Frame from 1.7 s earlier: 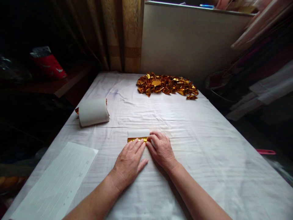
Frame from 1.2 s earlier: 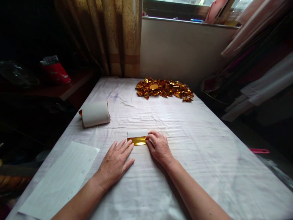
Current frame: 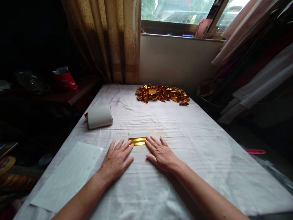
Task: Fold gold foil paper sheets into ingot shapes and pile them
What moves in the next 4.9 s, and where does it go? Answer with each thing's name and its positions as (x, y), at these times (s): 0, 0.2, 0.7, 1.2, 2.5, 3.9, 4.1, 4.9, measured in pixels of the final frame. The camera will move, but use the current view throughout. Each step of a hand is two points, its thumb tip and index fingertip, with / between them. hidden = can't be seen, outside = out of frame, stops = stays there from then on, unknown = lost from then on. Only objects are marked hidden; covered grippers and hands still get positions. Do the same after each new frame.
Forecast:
gold foil paper sheet: (138, 139) (139, 140) (144, 137) (145, 138) (145, 134) stops
left hand: (132, 157)/(134, 146) (132, 156)/(135, 146) (143, 153)/(143, 144) (137, 155)/(139, 147) (143, 143)/(141, 142) (139, 138)/(138, 139) stops
right hand: (146, 155)/(144, 141) (147, 155)/(144, 141) (145, 154)/(143, 141) (153, 152)/(152, 139) (145, 140)/(144, 142) (144, 137)/(145, 139) stops

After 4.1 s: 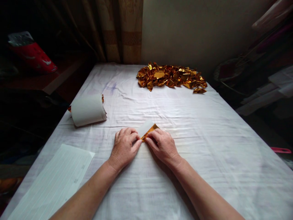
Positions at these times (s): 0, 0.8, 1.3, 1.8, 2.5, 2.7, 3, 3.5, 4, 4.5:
gold foil paper sheet: (147, 131) (148, 131) (147, 132) (146, 132) (151, 132) (152, 132) (151, 131) (140, 137) (141, 136) (141, 135)
left hand: (140, 140)/(139, 142) (141, 139)/(138, 142) (140, 140)/(139, 140) (139, 139)/(139, 139) (147, 143)/(145, 142) (147, 139)/(146, 141) (144, 137)/(143, 138) (136, 141)/(135, 141) (139, 141)/(135, 141) (139, 141)/(135, 141)
right hand: (147, 138)/(148, 140) (148, 138)/(149, 139) (149, 138)/(147, 140) (147, 138)/(148, 140) (164, 137)/(156, 133) (164, 137)/(156, 131) (161, 136)/(153, 129) (145, 149)/(141, 147) (148, 142)/(148, 143) (148, 138)/(149, 142)

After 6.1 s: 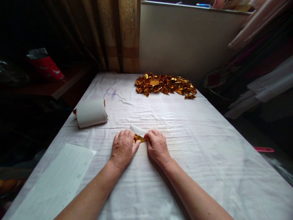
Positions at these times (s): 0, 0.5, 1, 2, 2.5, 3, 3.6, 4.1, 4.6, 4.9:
gold foil paper sheet: (139, 135) (138, 136) (137, 140) (138, 141) (137, 137) (137, 136) stops
left hand: (138, 140)/(134, 141) (133, 140)/(134, 139) (133, 146)/(134, 140) (134, 142)/(134, 142) (132, 139)/(132, 138) (131, 138)/(131, 135) (132, 138)/(132, 137) (131, 138)/(132, 137) (139, 145)/(141, 135) (135, 151)/(136, 136)
right hand: (148, 137)/(145, 138) (141, 144)/(139, 141) (141, 146)/(140, 141) (142, 143)/(142, 142) (143, 136)/(144, 138) (144, 135)/(145, 135) (146, 134)/(143, 133) (139, 145)/(139, 132) (141, 145)/(143, 131) unknown

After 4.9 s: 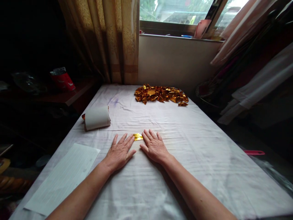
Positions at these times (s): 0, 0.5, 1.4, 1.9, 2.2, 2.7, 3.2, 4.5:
left hand: (134, 151)/(135, 138) (131, 148)/(131, 139) (135, 143)/(134, 137) (132, 145)/(134, 138) (125, 150)/(128, 141) (131, 152)/(133, 141) (133, 144)/(132, 140) (138, 143)/(140, 142)

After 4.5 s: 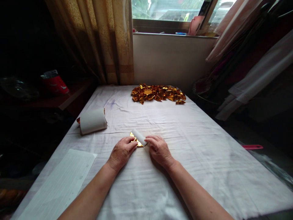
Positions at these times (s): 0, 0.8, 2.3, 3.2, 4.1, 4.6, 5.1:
gold foil paper sheet: (138, 139) (135, 140) stops
left hand: (136, 145)/(139, 144) (132, 146)/(135, 145) (133, 150)/(131, 150) (133, 151)/(131, 150) (132, 152)/(132, 150) (126, 146)/(133, 143) (127, 145)/(129, 147)
right hand: (152, 146)/(144, 141) (141, 150)/(138, 151) (137, 147)/(138, 148) (136, 148)/(138, 148) (147, 140)/(141, 135) (148, 143)/(141, 136) (140, 146)/(138, 147)

